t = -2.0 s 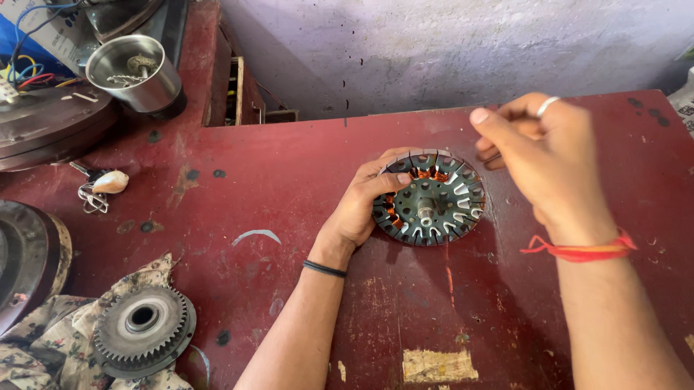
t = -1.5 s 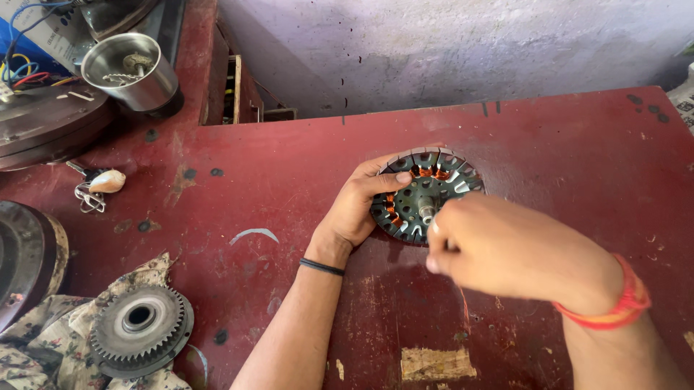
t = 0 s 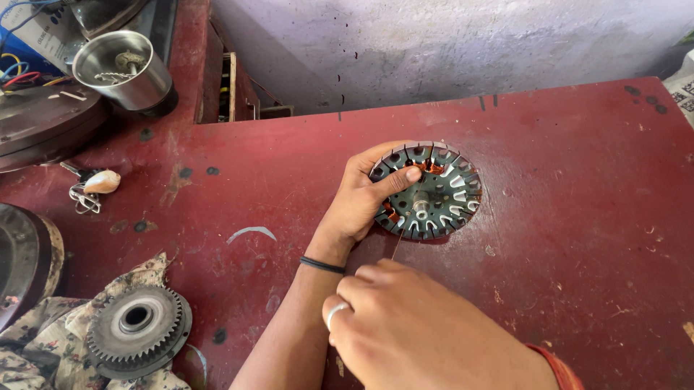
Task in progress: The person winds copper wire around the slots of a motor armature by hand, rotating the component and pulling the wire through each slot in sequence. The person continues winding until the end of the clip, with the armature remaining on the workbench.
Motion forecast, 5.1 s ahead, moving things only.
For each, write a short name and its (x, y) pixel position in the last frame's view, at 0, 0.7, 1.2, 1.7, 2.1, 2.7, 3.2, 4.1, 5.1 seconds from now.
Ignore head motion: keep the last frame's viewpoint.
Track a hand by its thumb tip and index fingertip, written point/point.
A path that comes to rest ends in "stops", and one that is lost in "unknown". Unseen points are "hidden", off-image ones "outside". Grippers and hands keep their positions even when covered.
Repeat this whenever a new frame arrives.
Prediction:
thin copper wire: (397, 245) (446, 270) (427, 269) (449, 261) (434, 296) (480, 267) (499, 259) (472, 265) (451, 271)
left hand: (417, 173)/(420, 151) (416, 172)/(422, 152) (415, 164)/(420, 155) (417, 166)/(421, 153) (427, 173)/(422, 154) (431, 178)/(423, 157) (430, 178)/(424, 156) (431, 178)/(424, 157) (411, 175)/(419, 137)
right hand: (358, 357)/(367, 337) (460, 223)/(441, 199) (440, 207)/(441, 201) (480, 177)/(472, 171) (446, 266)/(443, 259) (473, 155)/(465, 137) (481, 137)/(477, 122) (456, 132)/(453, 118) (428, 188)/(419, 173)

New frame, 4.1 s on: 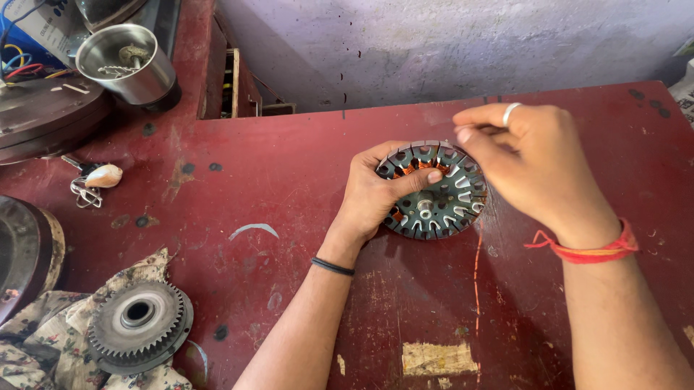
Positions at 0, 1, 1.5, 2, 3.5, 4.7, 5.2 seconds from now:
round slotted motor armature: (429, 192) (431, 190) (433, 189) (431, 191) (431, 198) (438, 172) (426, 201)
thin copper wire: (477, 265) (455, 271) (459, 271) (469, 324) (444, 251) (448, 228) (453, 293)
left hand: (437, 178)/(430, 156) (416, 174)/(425, 136) (410, 175)/(431, 142) (415, 174)/(426, 149) (425, 178)/(424, 164) (435, 154)/(437, 141) (401, 172)/(405, 183)
right hand: (463, 132)/(460, 118) (433, 187)/(424, 173) (468, 187)/(484, 162) (427, 266)/(440, 273) (529, 147)/(512, 148) (452, 148)/(469, 148) (485, 180)/(468, 177)

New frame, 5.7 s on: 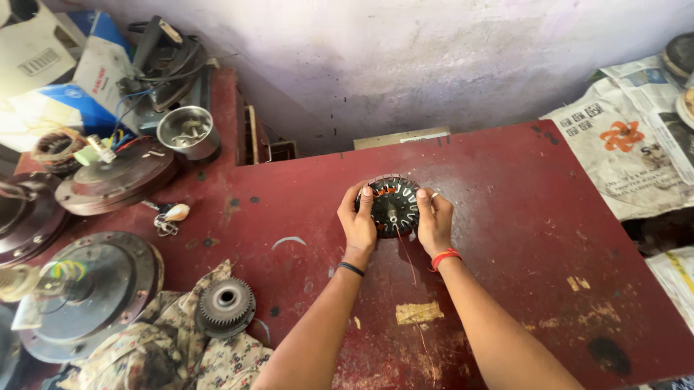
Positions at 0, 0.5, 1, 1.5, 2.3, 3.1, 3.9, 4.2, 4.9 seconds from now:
thin copper wire: (412, 266) (399, 264) (399, 264) (394, 256) (408, 265) (412, 251) (397, 254) (398, 255) (365, 248)
left hand: (366, 188)/(372, 185) (360, 184)/(364, 172) (377, 190)/(382, 177) (375, 193)/(381, 174) (384, 191)/(380, 172) (382, 186)/(386, 169) (374, 171)/(391, 164) (372, 166)/(383, 167) (384, 163)/(386, 167)
right hand: (421, 190)/(415, 205) (417, 190)/(416, 211) (417, 189)/(414, 206) (397, 223)/(382, 213) (394, 231)/(387, 223) (405, 168)/(407, 155) (387, 183)/(381, 166) (406, 188)/(405, 161) (357, 308)/(362, 310)

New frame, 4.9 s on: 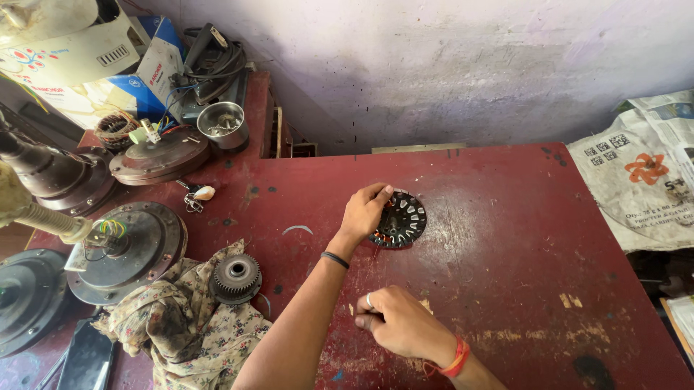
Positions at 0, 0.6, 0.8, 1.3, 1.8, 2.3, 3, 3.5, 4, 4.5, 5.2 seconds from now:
thin copper wire: (370, 265) (381, 258) (388, 250) (407, 238) (382, 269) (388, 269) (417, 261) (424, 248) (419, 271) (428, 278) (427, 280)
left hand: (389, 187)/(391, 191) (390, 217)/(404, 187) (396, 212)/(404, 186) (397, 208)/(403, 186) (393, 210)/(401, 186) (398, 210)/(401, 188) (376, 197)/(397, 189) (383, 207)/(399, 189) (387, 210)/(392, 175) (391, 215)/(401, 183) (396, 199)/(401, 184)
right hand: (361, 318)/(365, 321) (379, 288)/(373, 289) (401, 263)/(387, 265) (427, 254)/(412, 248) (380, 315)/(384, 318) (388, 323)/(392, 310) (437, 278)/(427, 268) (430, 172)/(422, 180) (413, 165)/(405, 166) (451, 168)/(446, 170) (449, 177)/(478, 152)

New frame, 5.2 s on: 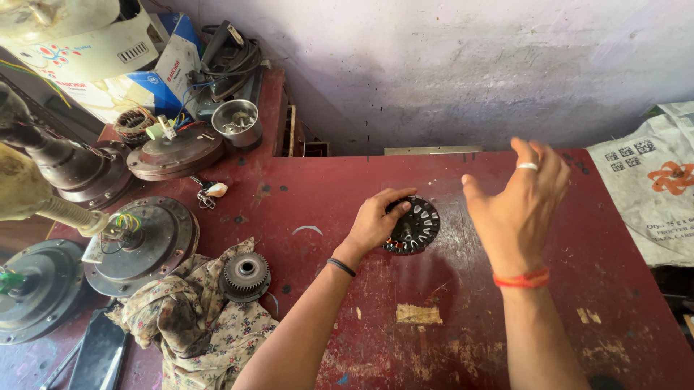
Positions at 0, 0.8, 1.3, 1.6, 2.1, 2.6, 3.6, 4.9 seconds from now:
thin copper wire: (438, 288) (418, 271) (411, 272) (415, 272) (412, 279) (392, 313) (383, 320) (395, 307)
left hand: (408, 203)/(414, 188) (406, 205)/(408, 186) (406, 209)/(396, 178) (401, 210)/(407, 190) (391, 208)/(404, 198) (391, 207)/(401, 201) (389, 203)/(406, 200) (401, 209)/(407, 192)
right hand: (465, 183)/(497, 158) (409, 181)/(414, 178) (408, 184)/(409, 182) (426, 192)/(429, 188) (431, 193)/(431, 190) (420, 210)/(419, 207) (414, 219)/(416, 212) (413, 237)/(412, 239)

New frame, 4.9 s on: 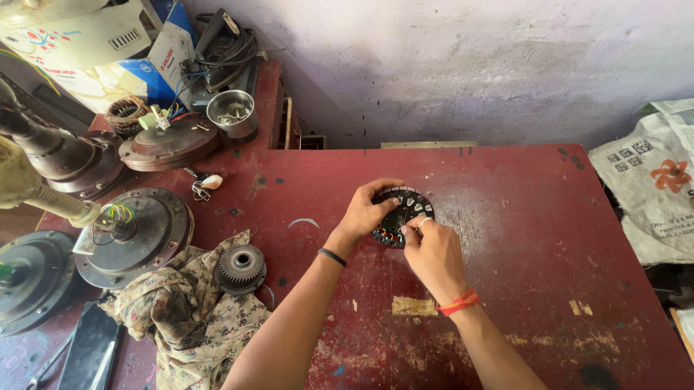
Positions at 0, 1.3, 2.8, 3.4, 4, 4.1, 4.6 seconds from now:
thin copper wire: (390, 298) (396, 273) (393, 255) (381, 297) (391, 267) (393, 267) (418, 255)
left hand: (396, 201)/(402, 185) (397, 201)/(410, 186) (408, 204)/(408, 188) (410, 207)/(407, 191) (402, 202)/(409, 189) (399, 207)/(409, 190) (405, 224)/(413, 217)
right hand: (408, 229)/(407, 231) (401, 215)/(411, 225) (395, 274)/(386, 272) outside (393, 229)/(408, 241) (401, 229)/(412, 236) (423, 223)/(423, 224)

